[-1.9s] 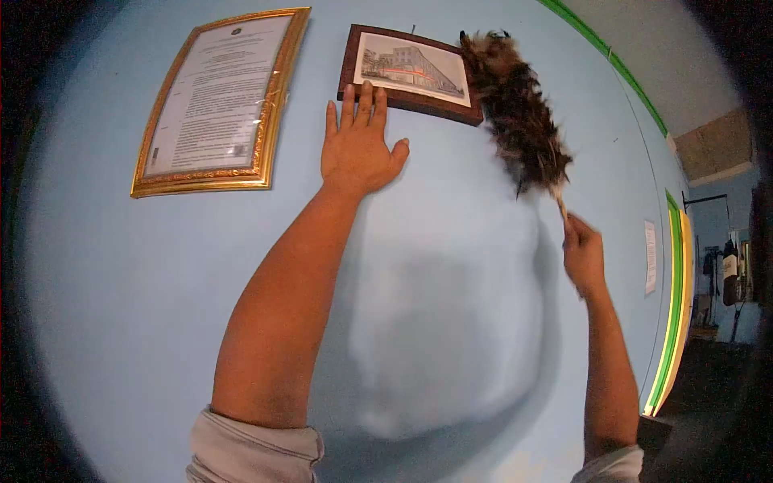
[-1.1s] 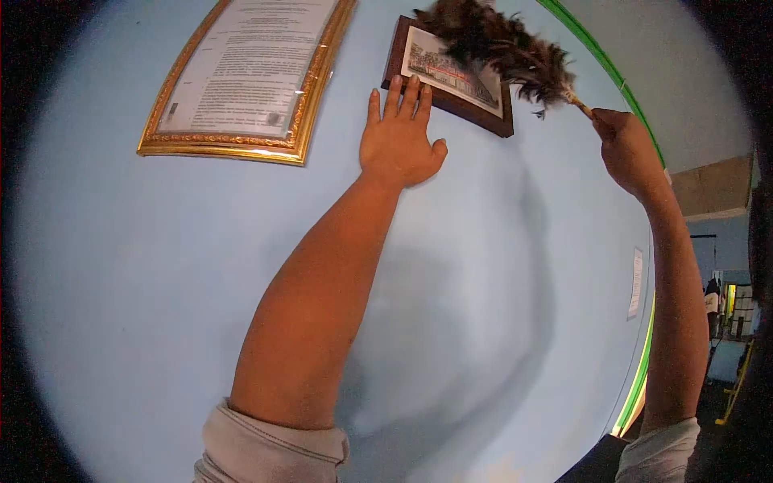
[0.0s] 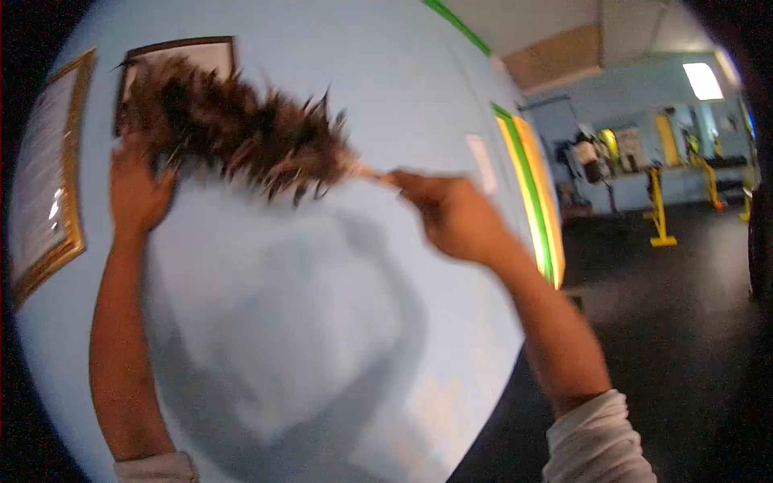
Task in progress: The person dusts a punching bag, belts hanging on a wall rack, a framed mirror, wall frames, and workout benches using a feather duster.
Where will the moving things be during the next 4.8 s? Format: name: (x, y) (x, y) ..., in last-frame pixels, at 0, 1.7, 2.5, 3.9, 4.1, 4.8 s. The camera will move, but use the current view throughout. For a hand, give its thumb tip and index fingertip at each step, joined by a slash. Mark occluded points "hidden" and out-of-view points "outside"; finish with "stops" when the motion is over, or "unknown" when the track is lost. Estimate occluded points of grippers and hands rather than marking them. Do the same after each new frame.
brown feather duster: (256, 135) outside hidden outside outside (535, 441)
right hand: (421, 207)/(392, 182) outside unknown

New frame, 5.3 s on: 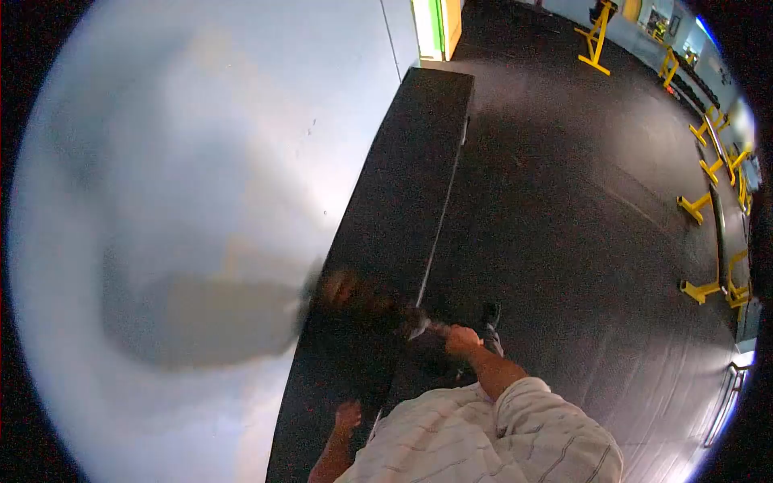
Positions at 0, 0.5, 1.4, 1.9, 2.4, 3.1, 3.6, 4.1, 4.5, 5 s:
brown feather duster: (379, 309) (403, 269) (430, 169) (443, 126) (430, 109) (442, 71) (485, 76) (482, 70) (488, 66) (490, 94)
left hand: (350, 399)/(356, 405) (380, 399)/(382, 401) (403, 288)/(412, 293) (397, 192)/(392, 198) (418, 189)/(417, 193) (432, 114)/(424, 118) (420, 163)/(416, 168) (430, 121)/(427, 129) (435, 152)/(434, 158) (464, 153)/(462, 159)
right hand: (451, 346)/(438, 334) (473, 298)/(461, 286) (488, 195)/(479, 192) (480, 171)/(469, 163) (480, 126)/(470, 123) (477, 92)/(470, 90) (503, 94)/(505, 94) (496, 68)/(498, 72) (504, 73)/(504, 75) (505, 113)/(509, 114)

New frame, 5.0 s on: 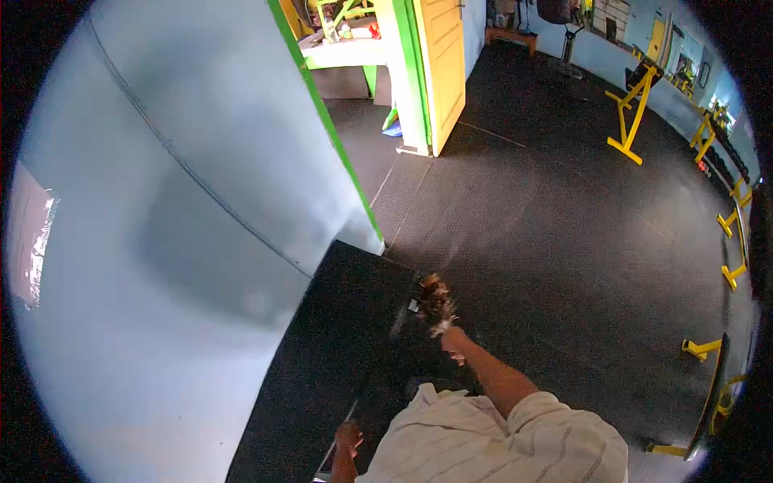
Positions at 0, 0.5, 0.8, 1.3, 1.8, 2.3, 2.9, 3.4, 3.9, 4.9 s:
brown feather duster: (437, 307) (441, 285) (441, 281) (434, 287) (401, 253) (434, 259) (498, 263) (529, 290) (551, 440) outside
left hand: (353, 423)/(354, 421) (379, 429)/(376, 432) (386, 324)/(372, 326) (391, 262)/(375, 259) (388, 260)/(378, 258) (387, 261)/(379, 259) (398, 264)/(387, 249) (503, 263)/(493, 263) (576, 364)/(571, 363) outside
right hand: (446, 347)/(453, 347) (438, 325)/(443, 328) (440, 315)/(444, 316) (452, 306)/(450, 305) (423, 265)/(423, 267) (452, 273)/(453, 275) (508, 320)/(509, 322) (515, 358)/(517, 363) (506, 457)/(502, 456) outside

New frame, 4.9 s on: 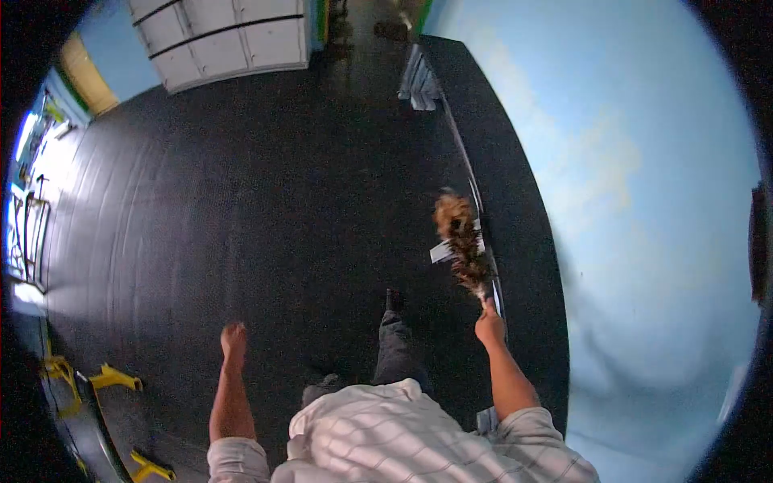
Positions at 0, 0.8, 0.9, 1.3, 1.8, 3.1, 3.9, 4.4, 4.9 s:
brown feather duster: (466, 251) (441, 233) (429, 256) (364, 270) (211, 412) outside hidden hidden hidden
left hand: (244, 329)/(243, 329) (397, 281)/(387, 276) (390, 281)/(381, 279) (349, 300)/(338, 299) (231, 404)/(242, 400) outside unknown
right hand: (482, 318)/(482, 311) (452, 266)/(455, 267) (448, 271)/(450, 274) (407, 280)/(412, 285) (269, 358)/(270, 349) (192, 475)/(189, 464) outside unknown

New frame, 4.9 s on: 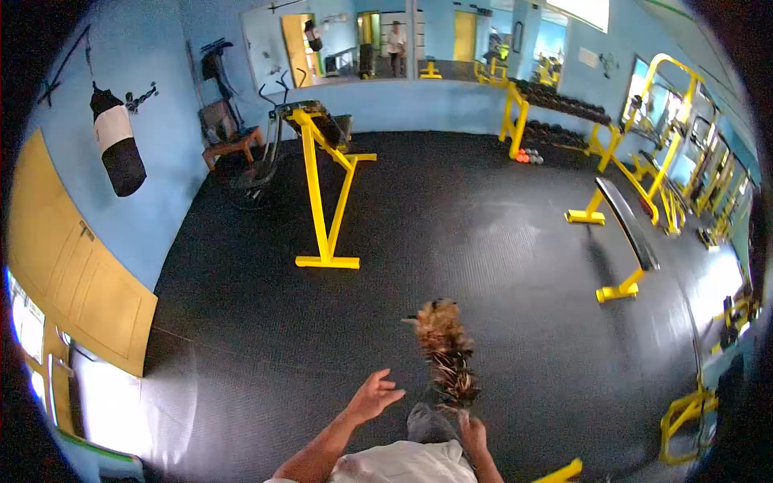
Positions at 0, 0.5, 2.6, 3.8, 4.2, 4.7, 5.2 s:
brown feather duster: (448, 360) (401, 179) (373, 149) (355, 188) (319, 169) (284, 147) (279, 127)
left hand: (400, 394)/(385, 372) (393, 257)/(380, 254) (334, 135)/(327, 137) (297, 183)/(290, 187) (272, 186)/(267, 187) (245, 194)/(243, 194) (220, 203)/(219, 203)
right hand: (463, 417)/(464, 424) (451, 225)/(455, 234) (392, 146)/(391, 145) (379, 167)/(381, 168) (318, 193)/(318, 197) (298, 148)/(301, 148) (281, 143)/(285, 144)

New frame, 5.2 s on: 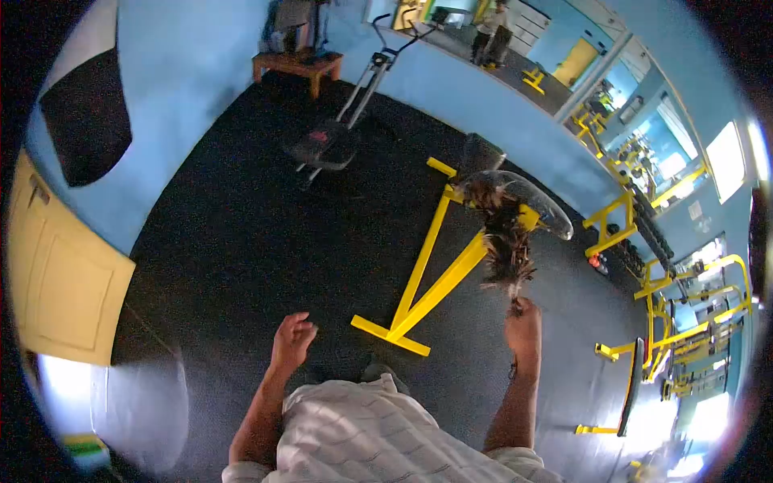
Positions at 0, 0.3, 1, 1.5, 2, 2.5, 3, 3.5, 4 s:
brown feather duster: (505, 242) (483, 230) (473, 208) (459, 211) (431, 209) (389, 283) (438, 292) (404, 323) (377, 334)
left hand: (314, 330)/(306, 317) (318, 328)/(314, 313) (344, 212)/(343, 203) (373, 178)/(371, 176) (369, 129)/(372, 130) (414, 176)/(422, 181) (414, 215)/(423, 218) (476, 264)/(475, 255) (474, 268)/(478, 252)
right hand: (505, 304)/(504, 299) (480, 288)/(485, 289) (468, 246)/(469, 247) (447, 243)/(450, 249) (412, 233)/(414, 237) (356, 287)/(355, 292) (381, 292)/(382, 295) (367, 301)/(367, 303) (349, 322)/(346, 323)

